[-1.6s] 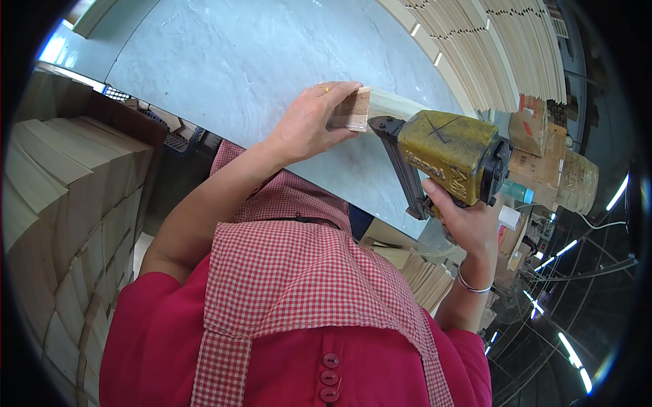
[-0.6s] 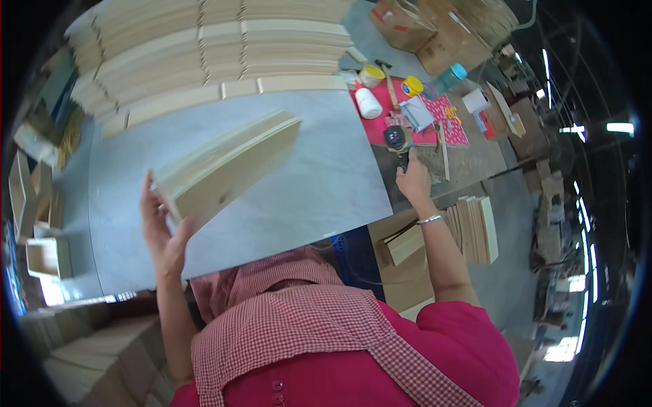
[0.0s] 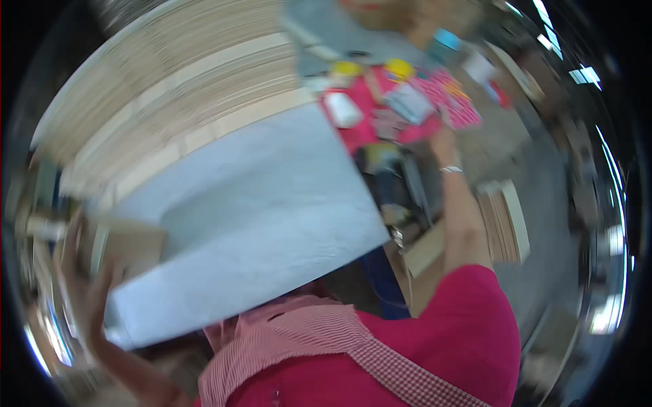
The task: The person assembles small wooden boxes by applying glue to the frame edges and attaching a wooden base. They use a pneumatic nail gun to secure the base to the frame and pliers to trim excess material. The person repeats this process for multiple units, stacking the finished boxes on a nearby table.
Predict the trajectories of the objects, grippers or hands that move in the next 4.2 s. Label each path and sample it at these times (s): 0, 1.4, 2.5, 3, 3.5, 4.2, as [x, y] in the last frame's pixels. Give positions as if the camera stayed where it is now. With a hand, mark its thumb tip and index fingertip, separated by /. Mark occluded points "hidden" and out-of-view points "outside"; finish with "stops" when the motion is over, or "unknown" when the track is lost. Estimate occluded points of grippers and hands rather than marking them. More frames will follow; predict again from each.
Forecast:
wooden box with base: [122, 247] [118, 221] [127, 222] [127, 220] [120, 210] [119, 206]
yellow-handled pliers: hidden [211, 198] [178, 176] [165, 187] [161, 176] [158, 169]
left hand: [102, 265]/[80, 212] [129, 238]/[102, 190] [136, 241]/[109, 193] [137, 235]/[107, 192] [130, 230]/[101, 189] [130, 227]/[98, 189]
right hand: [431, 127]/[434, 131] [243, 216]/[213, 186] [209, 174]/[196, 154] [192, 200]/[184, 166] [192, 176]/[181, 164] [190, 173]/[185, 157]

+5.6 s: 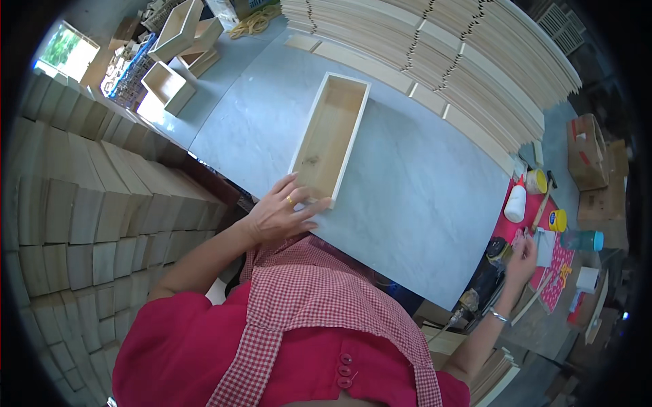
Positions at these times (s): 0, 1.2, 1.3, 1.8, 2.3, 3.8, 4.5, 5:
right hand: [522, 239]/[526, 236] [237, 232]/[219, 185] [233, 235]/[215, 195] [242, 218]/[231, 188] [242, 225]/[235, 208] [242, 243]/[238, 227] [249, 240]/[244, 225] [250, 238]/[246, 222]

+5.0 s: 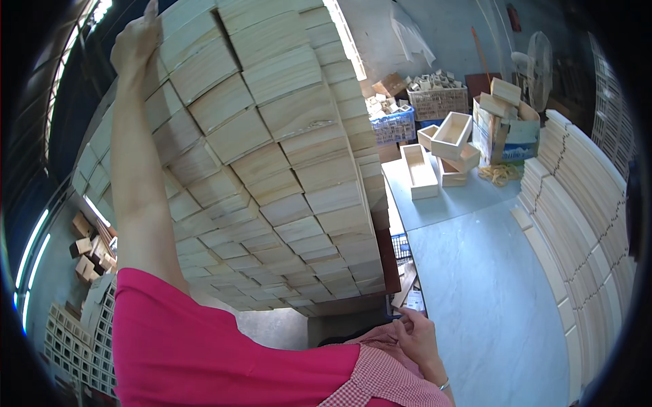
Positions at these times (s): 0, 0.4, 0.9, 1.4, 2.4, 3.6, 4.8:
notched wooden strip folding into a frame: [556, 288] [556, 288] [556, 288] [554, 293] [540, 326] [503, 332] [508, 334]
short wooden end piece: [522, 219] [522, 219] [522, 219] [522, 219] [536, 240] [483, 299] [481, 298]
left hand: [155, 4]/[148, 20] [235, 7]/outside [532, 256]/[571, 253] [494, 257]/[518, 240] [517, 227]/[542, 224] [501, 296]/[501, 292] [460, 316]/[497, 301]
right hand: [395, 323]/[401, 312] [407, 322]/[411, 312] [463, 348]/[471, 340] [564, 370]/[574, 357] outside [489, 352]/[501, 356] [508, 400]/[551, 381]

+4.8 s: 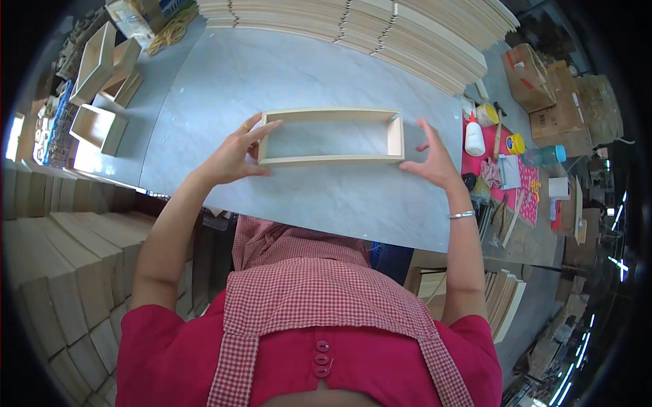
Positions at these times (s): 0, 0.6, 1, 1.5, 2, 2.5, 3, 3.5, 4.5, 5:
notched wooden strip folding into a frame: [331, 136] [335, 134] [327, 142] [336, 145] [326, 142] [327, 141] [325, 142] [324, 145] [338, 150] [348, 155]
short wooden end piece: [263, 138] [261, 138] [292, 123] [304, 124] [222, 138] [249, 121] [260, 127] [258, 138] [271, 140] [287, 144]
left hand: [266, 172]/[281, 122] [265, 171]/[272, 110] [269, 169]/[279, 108] [288, 125]/[292, 116] [218, 131]/[222, 125] [249, 132]/[252, 106] [264, 132]/[268, 105] [272, 128]/[262, 104] [270, 169]/[272, 109] [282, 174]/[286, 109]
right hand: [402, 166]/[421, 119] [393, 171]/[399, 117] [391, 183]/[401, 129] [390, 182]/[400, 129] [390, 183]/[400, 130] [391, 182]/[402, 129] [390, 183]/[402, 130] [390, 183]/[401, 131] [400, 192]/[416, 141] [402, 199]/[419, 149]

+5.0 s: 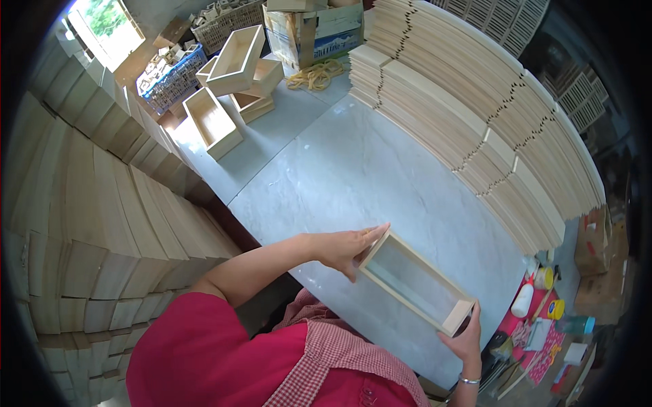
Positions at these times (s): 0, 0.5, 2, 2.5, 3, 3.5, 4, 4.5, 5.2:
notched wooden strip folding into a frame: [418, 282] [415, 295] [422, 288] [415, 282] [413, 282] [422, 284] [410, 284] stops
short wooden end piece: [374, 248] [372, 264] [378, 253] [370, 244] [369, 242] [369, 241] [365, 248] stops
large tan rubber band: hidden [306, 82] [431, 283] [412, 287] [401, 298] [433, 275] [397, 303] stops
left hand: [358, 275]/[390, 223] [310, 95]/[306, 87] [353, 275]/[373, 233] [345, 264]/[357, 237] [347, 251]/[363, 239] [371, 230]/[365, 235] [375, 245]/[375, 218] [352, 273]/[381, 225] [349, 268]/[367, 235]
right hand: [439, 334]/[475, 298] [436, 341]/[474, 303] [445, 351]/[476, 347] [440, 336]/[462, 339] [451, 331]/[455, 325] [488, 311]/[478, 317] [470, 304]/[472, 298] [437, 337]/[473, 300] [433, 336]/[469, 298]

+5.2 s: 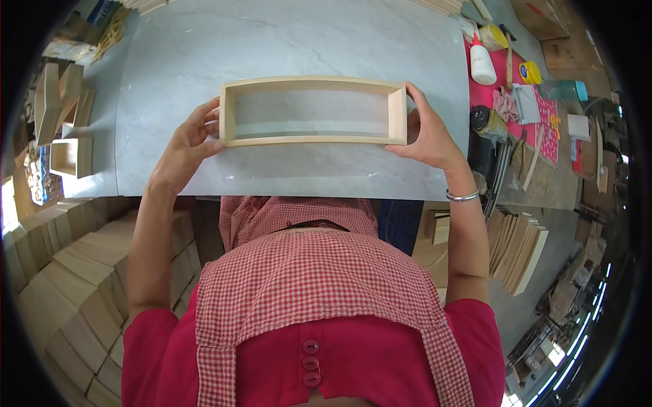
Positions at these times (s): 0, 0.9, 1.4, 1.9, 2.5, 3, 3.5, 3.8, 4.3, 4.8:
notched wooden strip folding into a frame: [314, 112] [308, 99] [305, 101] [307, 97] [307, 97] [310, 95] [308, 94] [309, 95] [302, 94] [310, 95]
short wooden end piece: [227, 115] [224, 99] stops
large tan rubber band: [314, 143] [310, 129] hidden hidden hidden hidden hidden hidden hidden hidden
white glue bottle with red nozzle: [482, 63] [482, 63] [480, 63] [507, 67] [499, 115] [298, 108] [287, 103] [287, 77] [319, 71] [405, 94]
left hand: [226, 144]/[225, 100] [217, 124]/[210, 123] [217, 123]/[213, 118] [327, 87]/[344, 65] [385, 103]/[384, 90] [330, 167]/[331, 132] [334, 169]/[330, 134] [333, 168]/[331, 133] [330, 168]/[330, 127] [325, 167]/[326, 128]
right hand: [391, 148]/[403, 82] [396, 123]/[399, 129] [476, 67]/[499, 69] [508, 74]/[513, 75] [510, 144]/[514, 114] [291, 118]/[315, 78] [277, 114]/[299, 72] [272, 87]/[301, 48] [304, 78]/[339, 46] [397, 96]/[433, 79]

